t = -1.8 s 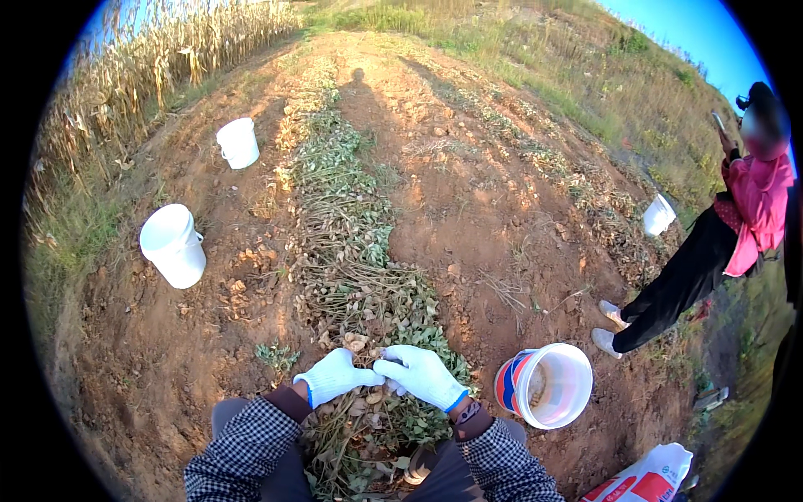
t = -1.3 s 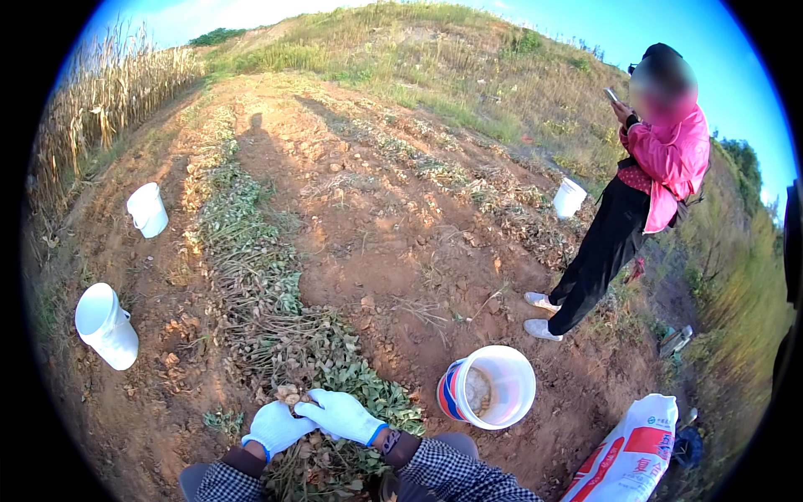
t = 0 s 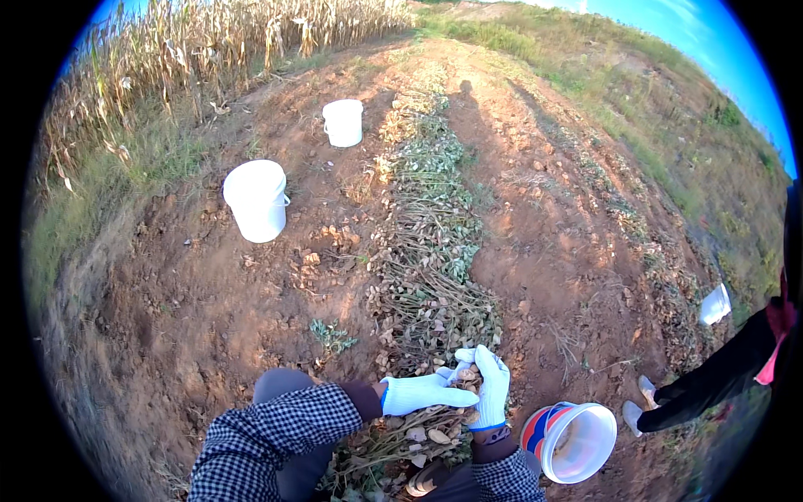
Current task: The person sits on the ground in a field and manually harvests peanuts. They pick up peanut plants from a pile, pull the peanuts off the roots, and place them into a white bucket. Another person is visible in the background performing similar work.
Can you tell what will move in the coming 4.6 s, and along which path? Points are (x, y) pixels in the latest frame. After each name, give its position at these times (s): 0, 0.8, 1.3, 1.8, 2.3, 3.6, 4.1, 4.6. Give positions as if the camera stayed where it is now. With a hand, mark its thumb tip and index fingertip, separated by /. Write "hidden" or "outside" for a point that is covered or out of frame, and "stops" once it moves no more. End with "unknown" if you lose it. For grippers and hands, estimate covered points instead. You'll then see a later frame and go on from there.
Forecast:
leafy uprooted peanut plant: (404, 439) (403, 451) (406, 443) (398, 440) (398, 431) (419, 429) (431, 419) (411, 429)
left hand: (473, 395)/(473, 385) (492, 392)/(501, 410) (497, 402)/(448, 409) (482, 402)/(436, 403) (466, 393)/(430, 397) (470, 373)/(453, 374) (460, 372)/(436, 349) (455, 391)/(444, 380)
right hand: (483, 350)/(466, 356) (512, 364)/(496, 361) (492, 359)/(495, 373) (599, 393)/(588, 401) (581, 388)/(589, 384) (608, 426)/(614, 421) (470, 362)/(485, 334) (449, 362)/(454, 352)

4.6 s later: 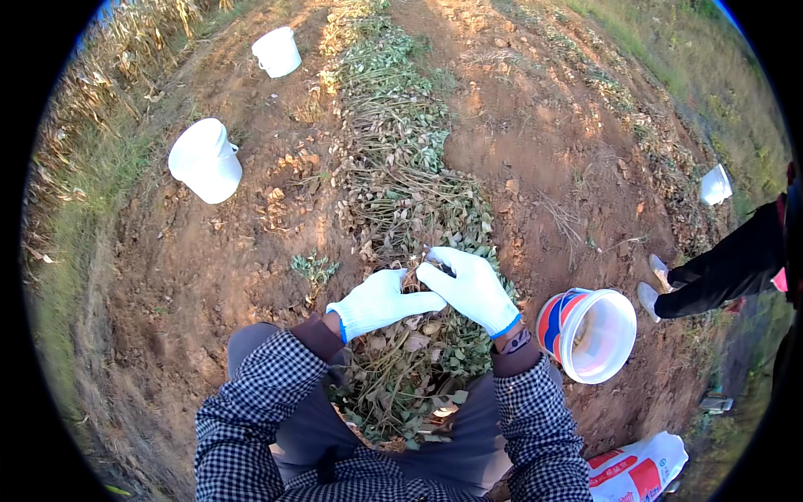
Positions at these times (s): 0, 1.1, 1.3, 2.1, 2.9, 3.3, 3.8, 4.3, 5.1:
leafy uprooted peanut plant: (401, 358) (412, 374) (415, 379) (389, 354) (425, 380) (428, 388) (426, 371) (374, 381) (309, 314)
left hand: (439, 303)/(428, 291) (415, 271)/(427, 266) (422, 273)/(432, 267) (398, 245)/(403, 242) (411, 276)/(412, 270) (441, 315)/(428, 305) (418, 253)/(402, 243) (395, 236)/(389, 237) (426, 281)/(409, 257)
right hand: (424, 270)/(430, 256) (624, 303)/(626, 299) (602, 308)/(605, 296) (488, 306)/(474, 300) (444, 296)/(445, 291) (455, 328)/(455, 324) (618, 334)/(628, 327) (422, 287)/(425, 256) (454, 334)/(435, 336)

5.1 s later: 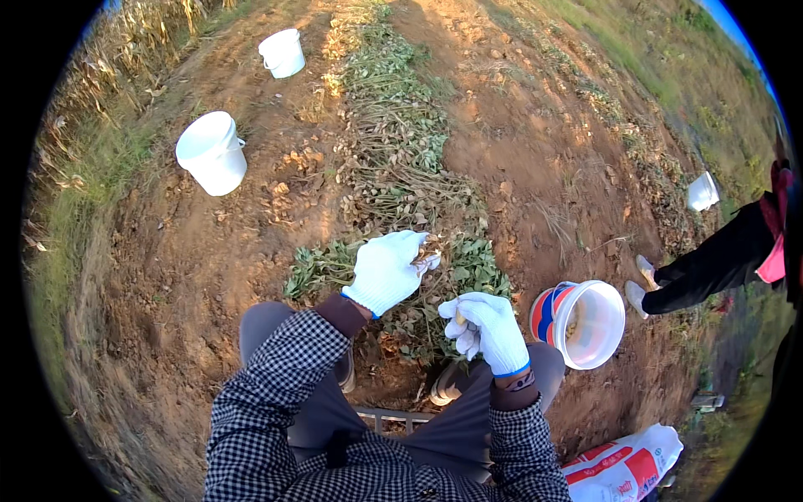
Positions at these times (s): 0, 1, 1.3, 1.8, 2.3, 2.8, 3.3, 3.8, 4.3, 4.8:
leafy uprooted peanut plant: (351, 266) (404, 322) (394, 323) (367, 335) (213, 368) stops
leafy uprooted peanut plant: hidden hidden hidden hidden (444, 299) (439, 289) (400, 297) (403, 325) (419, 342) (435, 343)
left hand: (437, 260)/(421, 239) (399, 206)/(412, 209) (403, 213)/(409, 210) (435, 264)/(405, 227) (205, 293)/(173, 275) (397, 215)/(379, 192) (427, 232)/(422, 230) (442, 253)/(442, 262) (452, 258)/(453, 266) (466, 272)/(457, 297)
right hand: (464, 305)/(446, 310) (466, 276)/(472, 279) (466, 285)/(473, 282) (425, 294)/(428, 281) (491, 274)/(498, 266) (438, 297)/(452, 285) (398, 294)/(425, 256) (445, 235)/(430, 227) (459, 235)/(448, 230) (469, 232)/(460, 225)

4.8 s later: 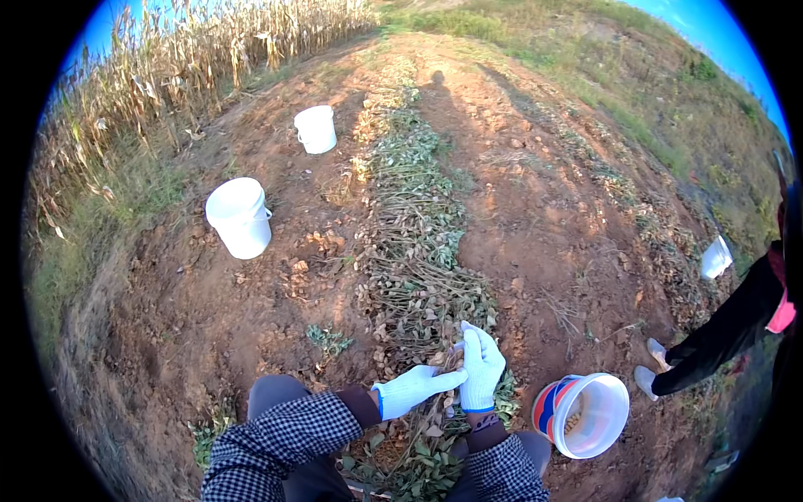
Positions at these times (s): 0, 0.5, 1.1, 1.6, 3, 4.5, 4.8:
leafy uprooted peanut plant: (424, 433) (398, 429) (389, 416) (375, 414) (404, 426) (430, 412) (419, 406)
left hand: (463, 371)/(454, 392) (461, 394)/(434, 400) (459, 383)/(436, 374) (429, 377)/(417, 368) (459, 373)/(460, 384) (426, 331)/(434, 328) (422, 330)/(433, 322)
right hand: (469, 334)/(462, 326) (492, 351)/(483, 344) (612, 385)/(616, 377) (432, 373)/(431, 351) (464, 338)/(435, 340) (522, 366)/(525, 347) (420, 348)/(424, 322)

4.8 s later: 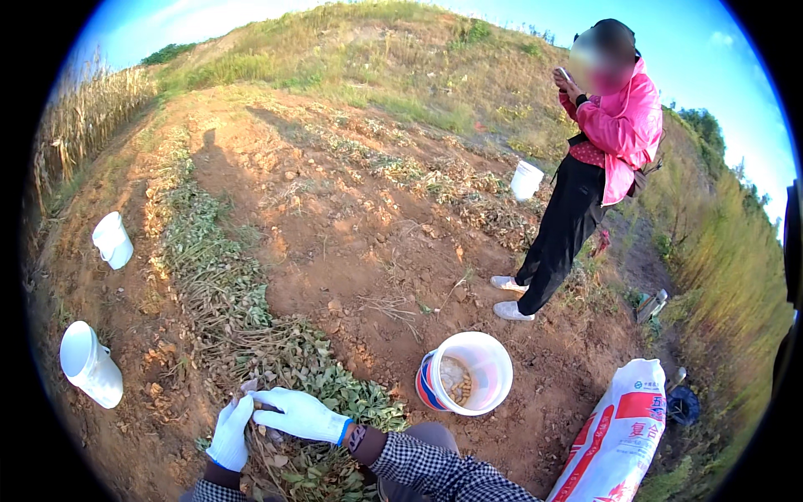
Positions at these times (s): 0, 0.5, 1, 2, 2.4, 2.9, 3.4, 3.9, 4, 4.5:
leafy uprooted peanut plant: (282, 462) (298, 492) (292, 466) (287, 470) (280, 465) (303, 480) (299, 494) (299, 479) (297, 484) (311, 487)
left hand: (246, 399)/(254, 386) (249, 389)/(269, 386) (233, 387)/(256, 380) (254, 390)/(259, 386) (229, 385)/(245, 376) (256, 397)/(272, 385) (264, 407)/(283, 396) (260, 407)/(285, 404) (260, 408)/(283, 402) (279, 405)/(290, 393)
right hand: (255, 414)/(247, 390) (272, 409)/(269, 403) (394, 342)/(391, 333) (260, 421)/(265, 414) (281, 407)/(270, 405) (273, 410)/(267, 403) (277, 421)/(274, 423) (270, 423)/(263, 425) (272, 425)/(269, 431) (284, 409)/(284, 409)

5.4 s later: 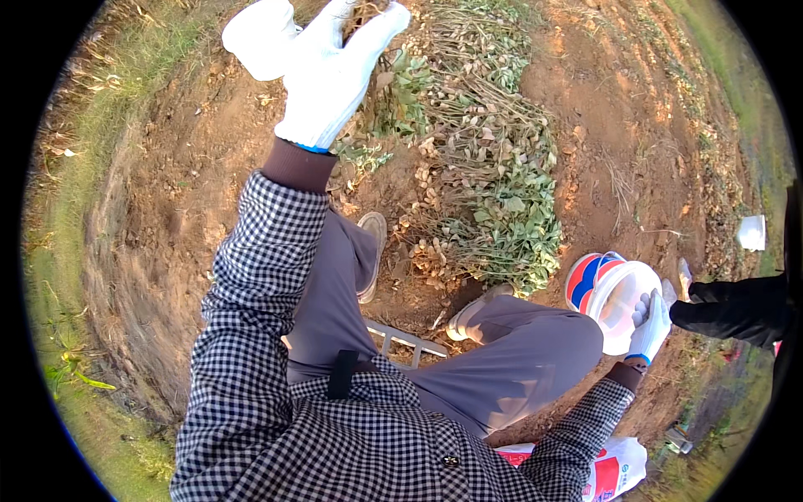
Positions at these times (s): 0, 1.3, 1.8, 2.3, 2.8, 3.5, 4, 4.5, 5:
leafy uprooted peanut plant: (386, 82) (248, 278) hidden hidden hidden hidden hidden hidden hidden
leafy uprooted peanut plant: (464, 261) (464, 261) (467, 247) (491, 218) (469, 209) (461, 279) (433, 273) (485, 250) (452, 264)
left hand: (395, 23)/outside (253, 183)/(246, 174) (341, 125)/(349, 112) (506, 166)/(483, 147) (498, 148)/(497, 132) (527, 210)/(519, 213) (509, 226)/(503, 225) (524, 212)/(529, 202) (517, 213)/(522, 229)
right hand: (656, 295)/(653, 288) (481, 270)/(475, 237) (485, 249)/(487, 235) (505, 165)/(524, 149) (524, 170)/(511, 160) (543, 159)/(537, 152) (611, 188)/(597, 187) (652, 284)/(657, 279) (531, 195)/(522, 171)

